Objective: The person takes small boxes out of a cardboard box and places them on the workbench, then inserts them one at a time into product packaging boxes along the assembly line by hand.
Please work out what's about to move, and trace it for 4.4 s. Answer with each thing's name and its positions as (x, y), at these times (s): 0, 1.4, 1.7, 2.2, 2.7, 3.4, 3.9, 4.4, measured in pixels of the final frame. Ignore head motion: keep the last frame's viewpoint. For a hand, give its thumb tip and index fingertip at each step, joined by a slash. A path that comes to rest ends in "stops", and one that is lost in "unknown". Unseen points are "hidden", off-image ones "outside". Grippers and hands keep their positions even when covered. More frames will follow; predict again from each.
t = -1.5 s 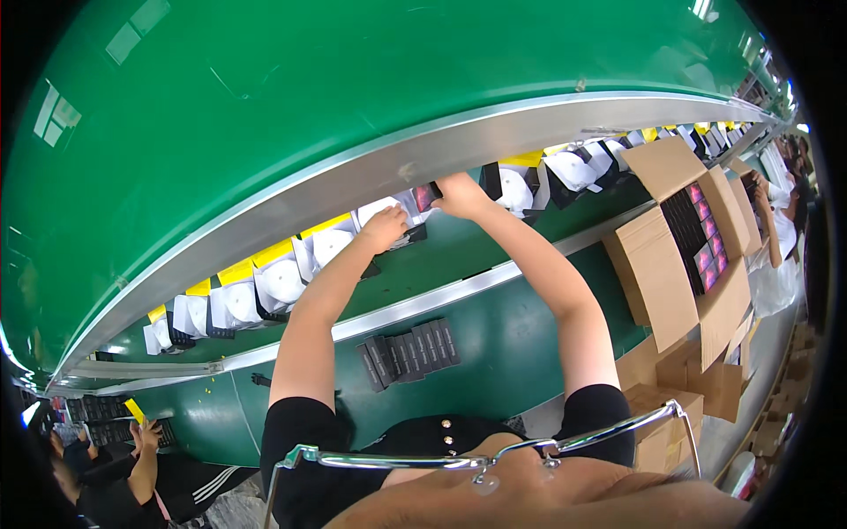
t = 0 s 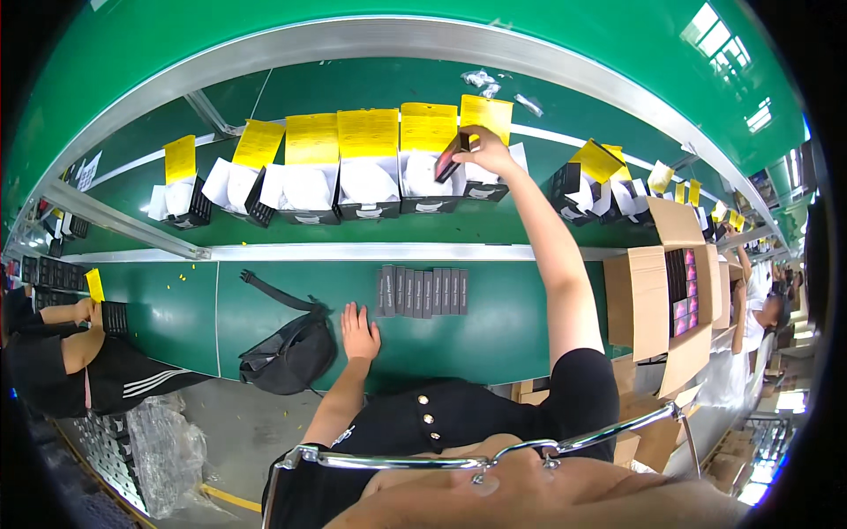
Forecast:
small black and pink box: (385, 291) (385, 291) (346, 291) (295, 290) (327, 196) hidden hidden hidden
small black and pink box: hidden hidden hidden hidden hidden hidden (285, 290) (268, 290)
left hand: (375, 324)/(365, 307) (419, 204)/(443, 193) (420, 201)/(436, 191) (320, 264)/(306, 262) (359, 257)/(342, 221) (365, 217)/(370, 208) (293, 299)/(289, 302) (273, 298)/(269, 295)
right hand: (456, 163)/(460, 137) (461, 168)/(460, 146) (443, 166)/(443, 158) (329, 261)/(338, 244) (370, 205)/(382, 176) (396, 165)/(400, 157) (325, 270)/(333, 257) (270, 277)/(279, 261)

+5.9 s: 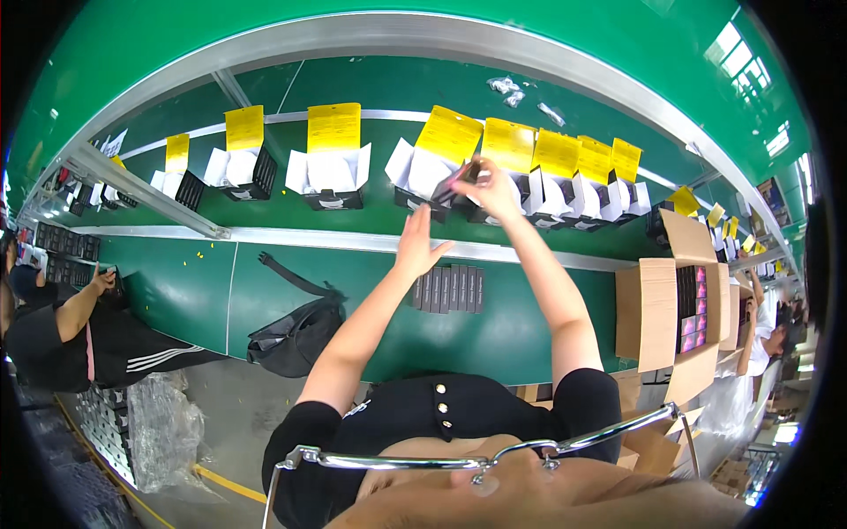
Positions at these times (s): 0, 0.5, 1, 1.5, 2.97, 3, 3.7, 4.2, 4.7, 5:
small black and pink box: hidden hidden (394, 286) hidden (347, 192) (346, 194) (355, 162) (342, 160) stops
small black and pink box: hidden hidden hidden hidden hidden hidden hidden (317, 277) (262, 207) (240, 145)
left hand: (448, 240)/(426, 208) (470, 234)/(467, 198) (447, 210)/(445, 208) (425, 238)/(429, 212) (345, 194)/(350, 188) (345, 195)/(350, 188) (338, 197)/(343, 193) (319, 289)/(312, 284) (262, 231)/(252, 215) (267, 218)/(255, 192)
right hand: (451, 193)/(468, 172) (451, 174)/(451, 149) (459, 174)/(459, 158) (457, 170)/(458, 167) (347, 208)/(345, 174) (348, 211)/(344, 176) (357, 167)/(355, 158) (316, 236)/(317, 219) (262, 204)/(279, 181) (242, 156)/(243, 127)

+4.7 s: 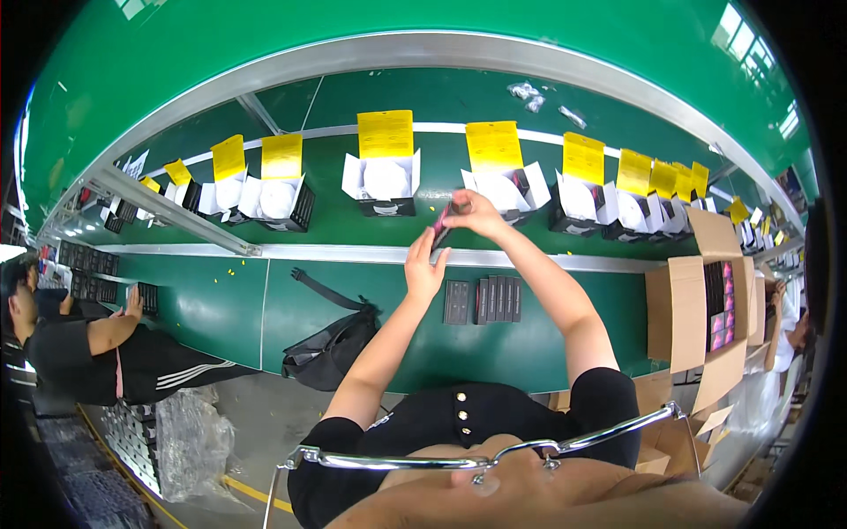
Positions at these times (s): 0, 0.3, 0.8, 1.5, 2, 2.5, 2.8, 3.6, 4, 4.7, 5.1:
small black and pink box: (443, 225) (407, 155) (414, 151) hidden hidden hidden hidden hidden hidden hidden hidden
small black and pink box: (457, 303) (457, 303) (457, 303) (457, 303) (410, 299) (399, 288) hidden hidden hidden hidden (331, 294)
stack of small black and pink boxes: hidden hidden hidden hidden hidden (693, 335) (693, 335) (670, 327) (671, 327) (736, 299) (507, 321)
left hand: (447, 251)/(434, 234) (432, 236)/(418, 207) (398, 204)/(417, 183) (394, 204)/(405, 192) (412, 318)/(394, 301) (410, 308)/(397, 296) (461, 282)/(444, 266) (653, 316)/(647, 307) (650, 320)/(641, 314) (660, 272)/(659, 282) (501, 301)/(535, 296)
right hand: (445, 221)/(453, 198) (411, 167)/(412, 134) (415, 165)/(408, 138) (409, 166)/(410, 149) (496, 322)/(505, 314) (532, 347)/(540, 342) (619, 366)/(624, 360) (680, 354)/(693, 332) (675, 350)/(690, 327) (728, 342)/(754, 331) (464, 346)/(475, 317)

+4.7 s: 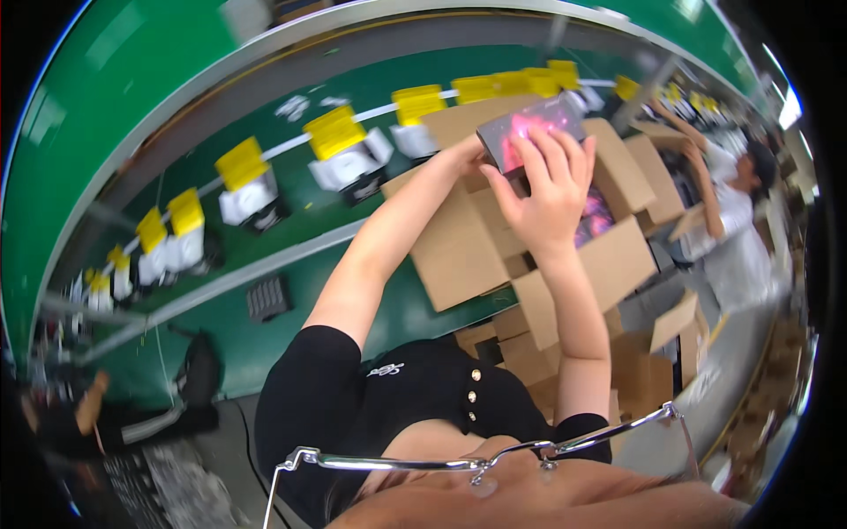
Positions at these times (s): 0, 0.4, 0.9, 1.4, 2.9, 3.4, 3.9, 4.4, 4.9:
stack of small black and pink boxes: (529, 139) (307, 255) (322, 289) (306, 297) hidden (246, 308) (246, 308) hidden hidden
stack of small black and pink boxes: (582, 238) (582, 238) (582, 238) (582, 238) (516, 257) (516, 213) (301, 211) (263, 291) (283, 313)
left hand: (467, 167)/(480, 178) (310, 245)/(340, 233) (335, 300)/(350, 294) (320, 325)/(335, 325) (516, 258)/(505, 253) (519, 212)/(514, 220) (252, 236)/(281, 233) (218, 311)/(229, 303) (246, 342)/(263, 341)
right hand: (492, 172)/(517, 142) (272, 278)/(269, 255) (299, 318)/(287, 301) (316, 307)/(340, 290) (501, 266)/(525, 248) (492, 217)/(499, 192) (185, 275)/(175, 262) (193, 339)/(190, 331) (194, 319)/(192, 304)

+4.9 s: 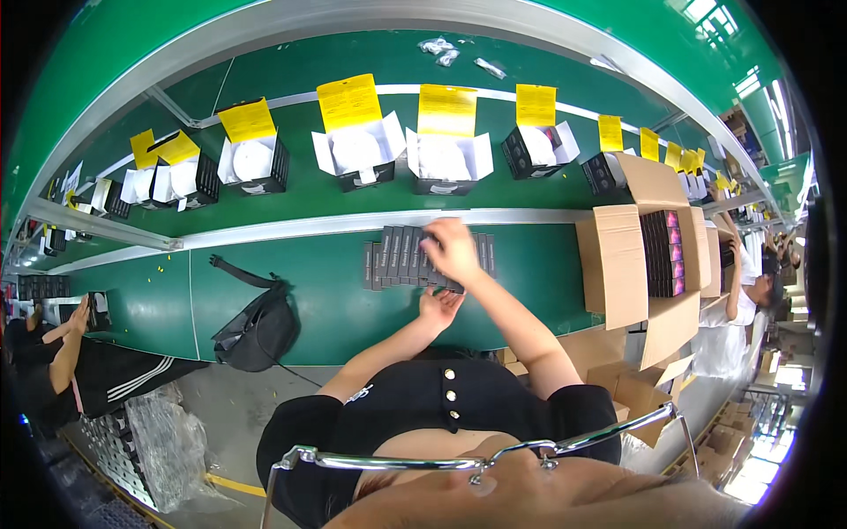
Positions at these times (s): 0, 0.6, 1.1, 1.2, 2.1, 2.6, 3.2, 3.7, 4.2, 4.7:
stack of small black and pink boxes: (417, 254) (351, 257) stops
small black and pink box: hidden (441, 249) (479, 137) (475, 139) (467, 147) hidden hidden hidden hidden hidden
small black and pink box: hidden hidden hidden hidden hidden hidden hidden (332, 245) (274, 141) hidden
left hand: (430, 285)/(448, 287) (402, 259)/(425, 255) (394, 262)/(415, 272) (393, 263)/(412, 274) (394, 246)/(368, 221) (365, 254)/(356, 223) (354, 258)/(351, 240) (326, 263)/(320, 229) (314, 257)/(307, 225) (263, 179)/(264, 163)
right hand: (424, 251)/(428, 232) (437, 250)/(443, 221) (483, 149)/(484, 119) (478, 143)/(471, 115) (389, 212)/(395, 191) (392, 160)/(391, 131) (383, 129)/(382, 121) (330, 236)/(339, 228) (273, 141)/(272, 124) (279, 148)/(278, 139)

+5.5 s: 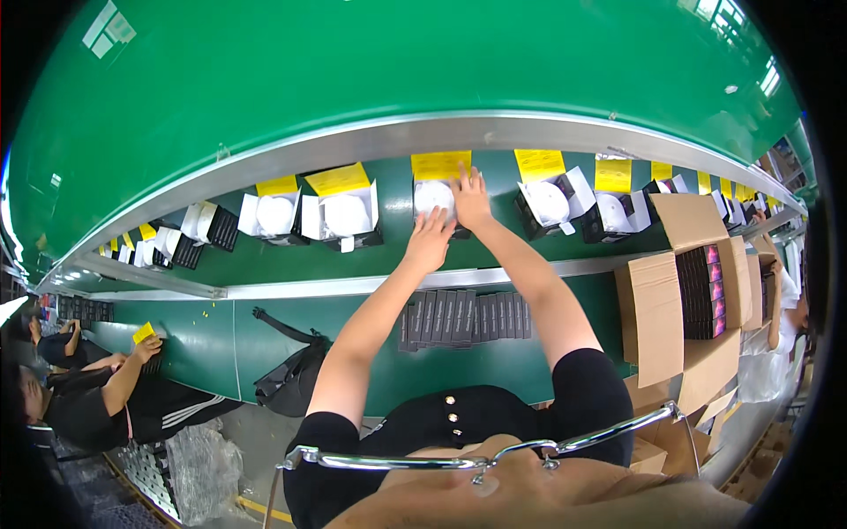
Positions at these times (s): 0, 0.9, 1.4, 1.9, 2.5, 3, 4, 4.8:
small black and pink box: hidden hidden hidden hidden (377, 275) (355, 273) hidden hidden
left hand: (443, 241)/(448, 222) (377, 329)/(372, 321) (349, 332)/(346, 326) (368, 335)/(356, 318) (308, 284)/(288, 265) (312, 264)/(306, 243) (282, 342)/(272, 329) (299, 251)/(304, 245)
right hand: (456, 195)/(456, 182) (370, 202)/(374, 168) (369, 209)/(365, 196) (380, 293)/(388, 264) (371, 276)/(386, 243) (358, 269)/(383, 243) (301, 214)/(304, 207) (308, 222)/(308, 205)

